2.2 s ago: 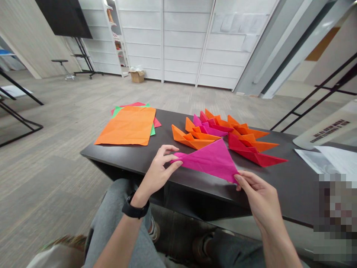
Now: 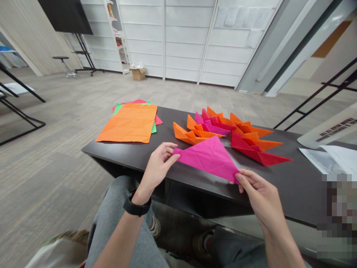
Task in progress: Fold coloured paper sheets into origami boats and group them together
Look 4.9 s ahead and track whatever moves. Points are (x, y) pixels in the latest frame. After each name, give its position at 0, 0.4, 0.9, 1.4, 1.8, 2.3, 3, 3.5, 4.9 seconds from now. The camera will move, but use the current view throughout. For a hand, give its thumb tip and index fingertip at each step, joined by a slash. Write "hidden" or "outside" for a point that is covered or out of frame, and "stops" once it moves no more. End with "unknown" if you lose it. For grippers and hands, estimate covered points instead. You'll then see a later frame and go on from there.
left hand: (180, 155)/(177, 148) (182, 157)/(179, 155) (180, 156)/(178, 156) (181, 157)/(179, 155) (180, 157)/(179, 156) (180, 157)/(174, 155) (179, 155)/(171, 152) (181, 156)/(173, 150) (181, 157)/(179, 157)
right hand: (234, 173)/(233, 171) (235, 172)/(233, 170) (235, 173)/(233, 171) (235, 172)/(233, 170) (235, 173)/(233, 170) (234, 173)/(232, 170) (234, 172)/(232, 170) (235, 172)/(233, 170) (246, 178)/(245, 177)

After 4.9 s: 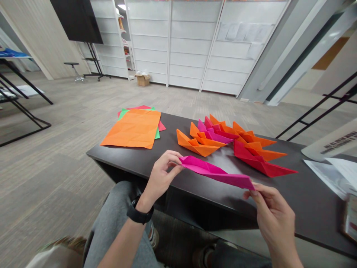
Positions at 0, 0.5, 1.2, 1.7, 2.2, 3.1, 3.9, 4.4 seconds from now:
magenta folded paper sheet: (215, 173) (215, 172) (218, 165) (219, 165) (215, 166) (211, 166) (213, 165) (212, 170)
left hand: (184, 165)/(183, 165) (184, 166)/(186, 168) (183, 162)/(182, 162) (183, 162)/(184, 165) (184, 163)/(183, 164) (185, 163)/(180, 159) (186, 166)/(176, 154) (183, 170)/(182, 164)
right hand: (250, 189)/(249, 189) (251, 188)/(248, 186) (244, 185)/(254, 178) (245, 186)/(241, 186) (242, 184)/(250, 179) (242, 183)/(251, 184) (242, 181)/(243, 179) (240, 183)/(235, 183)

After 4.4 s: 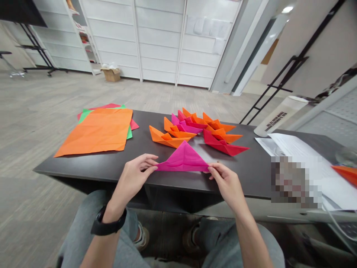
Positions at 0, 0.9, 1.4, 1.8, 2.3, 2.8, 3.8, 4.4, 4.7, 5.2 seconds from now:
magenta folded paper sheet: (184, 159) (182, 160) (167, 155) (174, 164) (181, 166) (175, 173) (180, 176) (179, 179) (179, 177) (178, 176)
left hand: (157, 165)/(156, 159) (153, 163)/(145, 152) (171, 168)/(171, 169) (178, 175)/(180, 168) (181, 175)/(179, 166) (174, 176)/(174, 165) (158, 170)/(166, 169) (158, 185)/(175, 178) (156, 192)/(180, 179) (166, 191)/(178, 191)
right hand: (207, 166)/(205, 167) (209, 169)/(205, 168) (189, 178)/(185, 172) (176, 187)/(173, 164) (179, 185)/(173, 168) (182, 184)/(171, 170) (200, 174)/(193, 160) (197, 186)/(181, 172) (189, 191)/(175, 174) (188, 189)/(182, 185)

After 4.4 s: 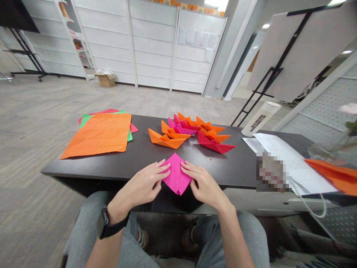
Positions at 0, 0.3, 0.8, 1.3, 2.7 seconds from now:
left hand: (158, 180)/(173, 174) (157, 187)/(178, 174) (165, 186)/(177, 185) (167, 188)/(179, 184) (169, 186)/(172, 189)
right hand: (193, 180)/(179, 168) (186, 184)/(173, 171) (185, 183)/(180, 180) (183, 186)/(176, 174) (184, 185)/(177, 181)

